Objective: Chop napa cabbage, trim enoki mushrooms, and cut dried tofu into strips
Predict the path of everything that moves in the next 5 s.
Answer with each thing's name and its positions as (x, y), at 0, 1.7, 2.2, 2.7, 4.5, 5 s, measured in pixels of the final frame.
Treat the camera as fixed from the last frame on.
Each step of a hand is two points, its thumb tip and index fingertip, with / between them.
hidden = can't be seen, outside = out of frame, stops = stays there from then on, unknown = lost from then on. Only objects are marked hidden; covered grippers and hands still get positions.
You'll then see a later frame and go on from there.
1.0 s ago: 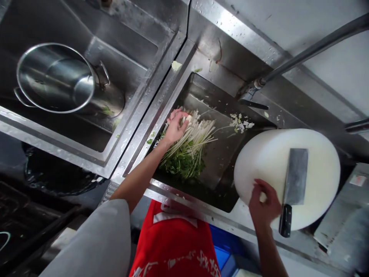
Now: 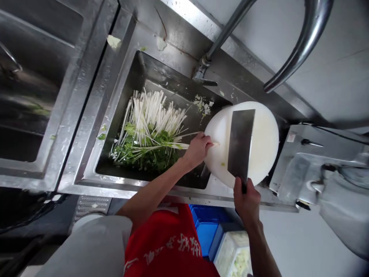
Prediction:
steel cleaver with black handle: (242, 150) (250, 151) stops
right hand: (237, 180)/(239, 188) (178, 157)/(181, 153) (169, 125)/(170, 124) (168, 130)/(167, 128) (150, 141)/(153, 138) (150, 142)/(151, 143)

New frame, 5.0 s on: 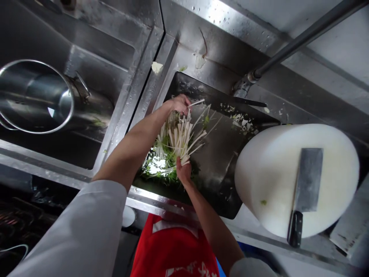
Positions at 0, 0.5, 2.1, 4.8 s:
bunch of leafy celery stalks: (175, 148) (172, 150) (175, 154) (183, 144)
right hand: (178, 157)/(178, 156) (167, 170)/(171, 156) (180, 124)/(184, 121) (275, 213)/(272, 208)

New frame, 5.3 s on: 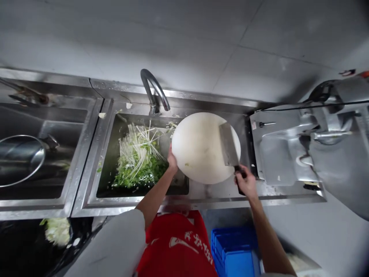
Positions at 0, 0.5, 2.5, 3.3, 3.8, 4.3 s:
steel cleaver with black handle: (230, 150) hidden (178, 160) (177, 128) (227, 148) (223, 151)
round white cutting board: (205, 150) (210, 155) stops
faucet lever handle: (156, 115) (156, 115) (153, 117) (148, 118) (148, 118) (151, 114)

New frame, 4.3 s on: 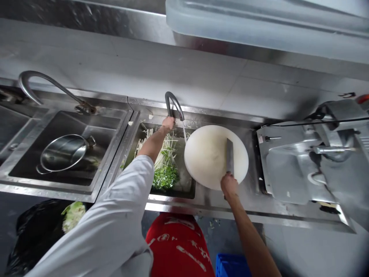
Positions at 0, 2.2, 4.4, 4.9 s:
steel cleaver with black handle: (229, 160) (218, 162) hidden hidden
faucet lever handle: (170, 123) (161, 128) hidden hidden
left hand: (175, 125)/(175, 125) (153, 185)/(156, 187) outside unknown
right hand: (228, 177)/(228, 175) (174, 189)/(172, 180) unknown

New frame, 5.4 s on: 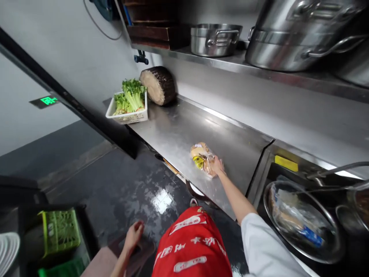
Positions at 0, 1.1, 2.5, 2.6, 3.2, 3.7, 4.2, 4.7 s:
right hand: (210, 161)/(213, 157) (214, 150)/(214, 149) (207, 153)/(206, 154) (208, 151)/(208, 155) (210, 149)/(210, 153) (208, 155)/(207, 159) (207, 156)/(207, 160) (204, 155)/(203, 157)

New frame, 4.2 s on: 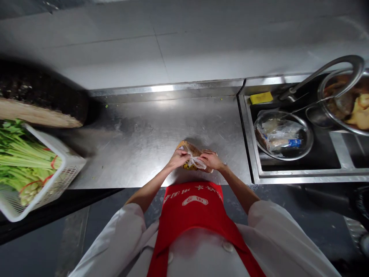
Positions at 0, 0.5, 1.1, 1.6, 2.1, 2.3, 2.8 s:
left hand: (191, 156)/(185, 160) (193, 149)/(198, 150) (193, 151)/(196, 150) (197, 159)/(198, 156) (197, 160)/(199, 160) (195, 161)/(196, 159) (195, 165)/(197, 165)
right hand: (198, 158)/(200, 161) (194, 161)/(195, 163) (200, 156)/(197, 159) (202, 150)/(200, 155) (204, 164)/(198, 164) (204, 163)/(198, 160) (200, 164)/(203, 166)

